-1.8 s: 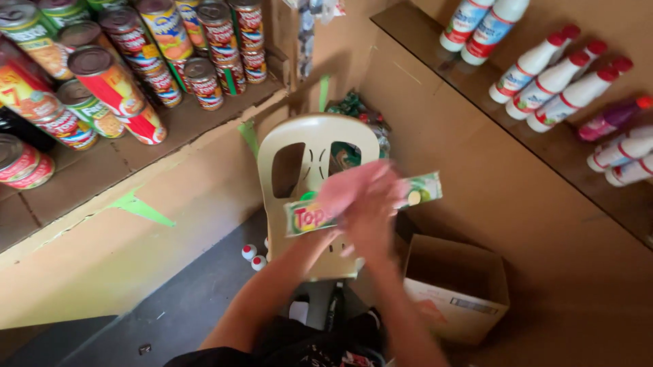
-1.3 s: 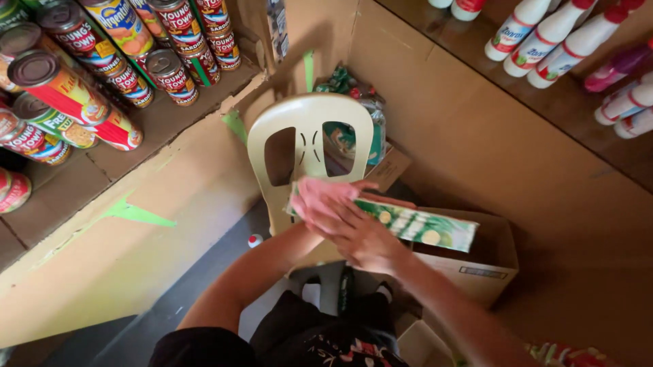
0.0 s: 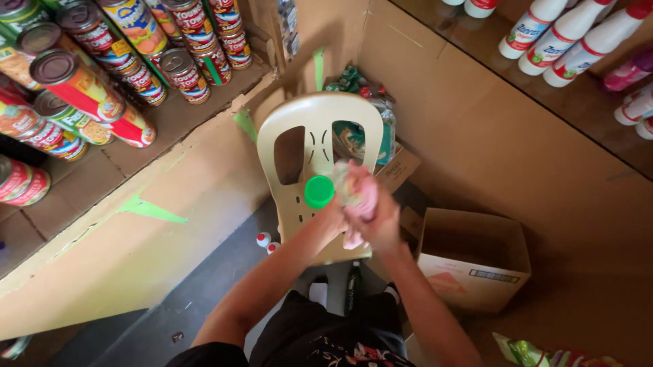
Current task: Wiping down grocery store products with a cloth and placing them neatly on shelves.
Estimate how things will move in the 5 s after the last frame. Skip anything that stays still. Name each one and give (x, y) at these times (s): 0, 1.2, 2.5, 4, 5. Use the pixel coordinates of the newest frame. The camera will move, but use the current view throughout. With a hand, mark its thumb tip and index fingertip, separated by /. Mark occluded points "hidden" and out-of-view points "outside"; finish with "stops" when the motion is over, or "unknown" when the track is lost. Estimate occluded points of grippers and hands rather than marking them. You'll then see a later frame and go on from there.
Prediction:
long green Tops detergent bar pack: (349, 186) (364, 180) outside outside outside
pink cloth: (359, 199) (365, 185) outside outside outside
left hand: (361, 171)/(386, 174) (322, 173)/(331, 141) (618, 139)/outside outside outside
right hand: (349, 208)/(370, 172) (336, 191)/(349, 157) outside outside outside

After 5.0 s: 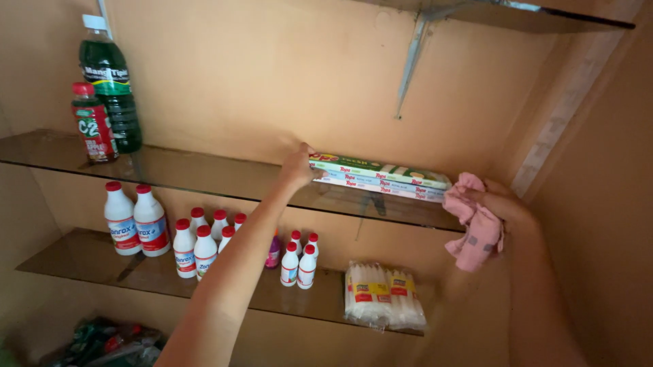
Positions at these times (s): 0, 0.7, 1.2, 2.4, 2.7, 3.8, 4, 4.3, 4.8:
pink cloth: (473, 221) (462, 225) (312, 320) outside outside outside outside outside outside
left hand: (326, 175)/(310, 154) (330, 176)/(313, 152) (287, 296)/(286, 254) outside outside outside outside outside outside
right hand: (460, 189)/(455, 188) (453, 191)/(448, 189) (301, 302)/(299, 259) outside outside outside outside outside outside

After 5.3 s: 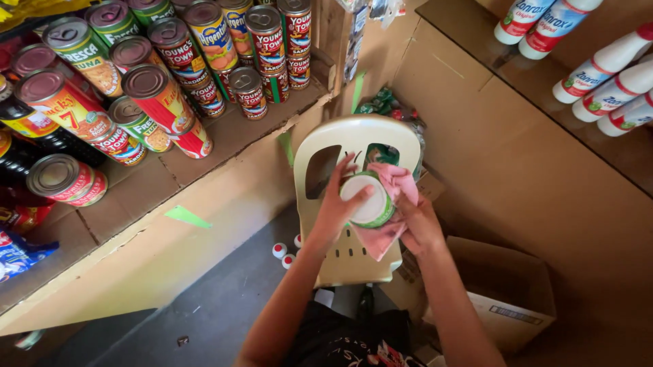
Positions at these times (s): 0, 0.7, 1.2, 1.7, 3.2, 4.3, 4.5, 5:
pink cloth: (391, 209) (390, 190) (401, 216) (412, 213) outside (393, 232) (373, 214) (338, 209)
green-lidded dishwashing paste tub: (367, 200) (348, 177) (385, 205) (431, 191) outside hidden hidden hidden
left hand: (369, 192)/(358, 165) (343, 177)/(350, 173) (390, 203)/(382, 169) (414, 182)/(416, 155) outside (358, 215)/(360, 209) (341, 224)/(339, 216) (332, 229)/(327, 228)
right hand: (397, 193)/(391, 187) (371, 216)/(371, 189) (409, 191)/(396, 179) (433, 191)/(424, 169) outside (394, 209)/(397, 193) (366, 205)/(373, 190) (333, 224)/(329, 202)

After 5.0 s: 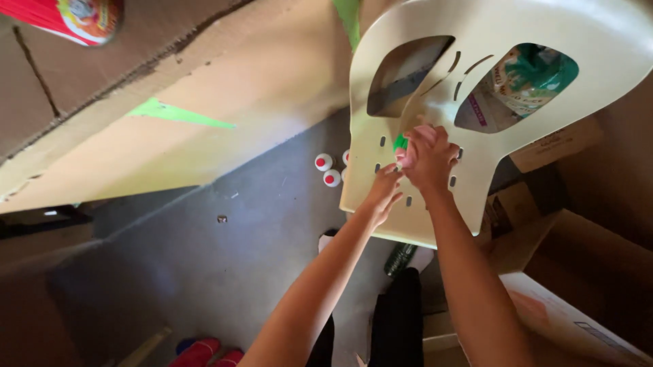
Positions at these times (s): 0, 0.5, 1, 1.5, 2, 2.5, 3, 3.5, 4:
pink cloth: (420, 148) (545, 279) outside outside outside outside outside outside hidden
green-lidded dishwashing paste tub: (402, 148) (493, 231) outside outside outside outside outside outside hidden
left hand: (402, 173)/(396, 165) (509, 214)/(502, 196) outside outside unknown
right hand: (405, 167)/(410, 135) (535, 280)/(555, 242) outside outside outside outside outside outside unknown

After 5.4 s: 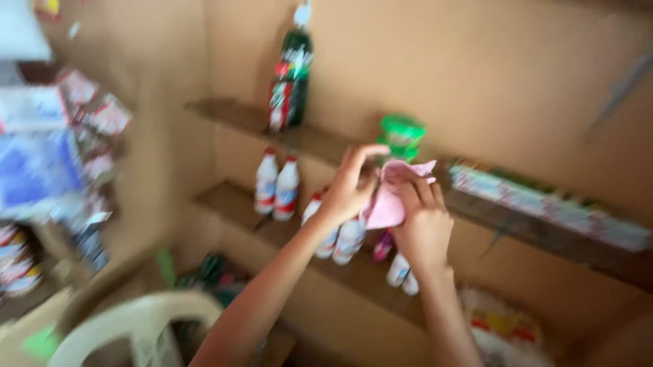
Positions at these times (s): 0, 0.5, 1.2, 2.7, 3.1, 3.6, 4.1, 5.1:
pink cloth: (394, 194) (238, 366) outside (249, 364) (271, 353) (289, 363) outside outside
left hand: (373, 173)/(379, 151) outside outside outside/(226, 351) outside/(201, 342) outside/(253, 342) outside/(239, 344) outside/(261, 364)
right hand: (396, 206)/(393, 179) (243, 356)/(239, 350) outside outside/(249, 342) (265, 363)/(267, 363) (289, 362)/(277, 346) (311, 364)/(290, 348) outside/(287, 363)

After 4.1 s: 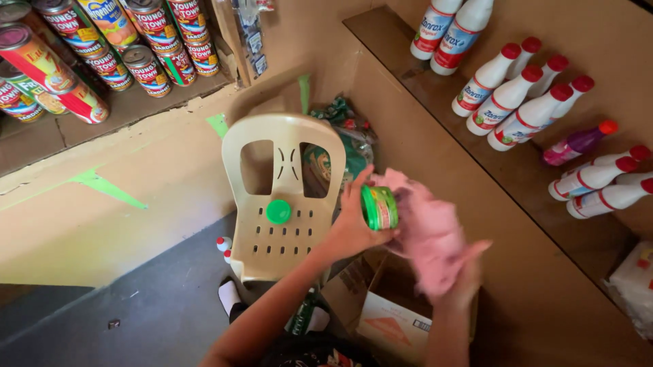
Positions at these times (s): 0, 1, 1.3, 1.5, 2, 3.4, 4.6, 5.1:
pink cloth: (428, 232) (423, 239) (425, 236) (446, 227) (407, 226) (517, 152) stops
green-lidded dishwashing paste tub: (380, 207) (396, 237) (393, 241) (386, 227) (399, 198) outside outside hidden
left hand: (394, 240)/(383, 176) (393, 282)/(402, 203) (395, 276)/(381, 199) (391, 259)/(371, 185) (405, 234)/(414, 197) outside outside (339, 173)/(342, 145)
right hand: (454, 226)/(429, 201) (422, 233)/(414, 213) (433, 221)/(427, 214) (436, 235)/(442, 213) (398, 236)/(422, 197) outside outside (349, 176)/(344, 155)

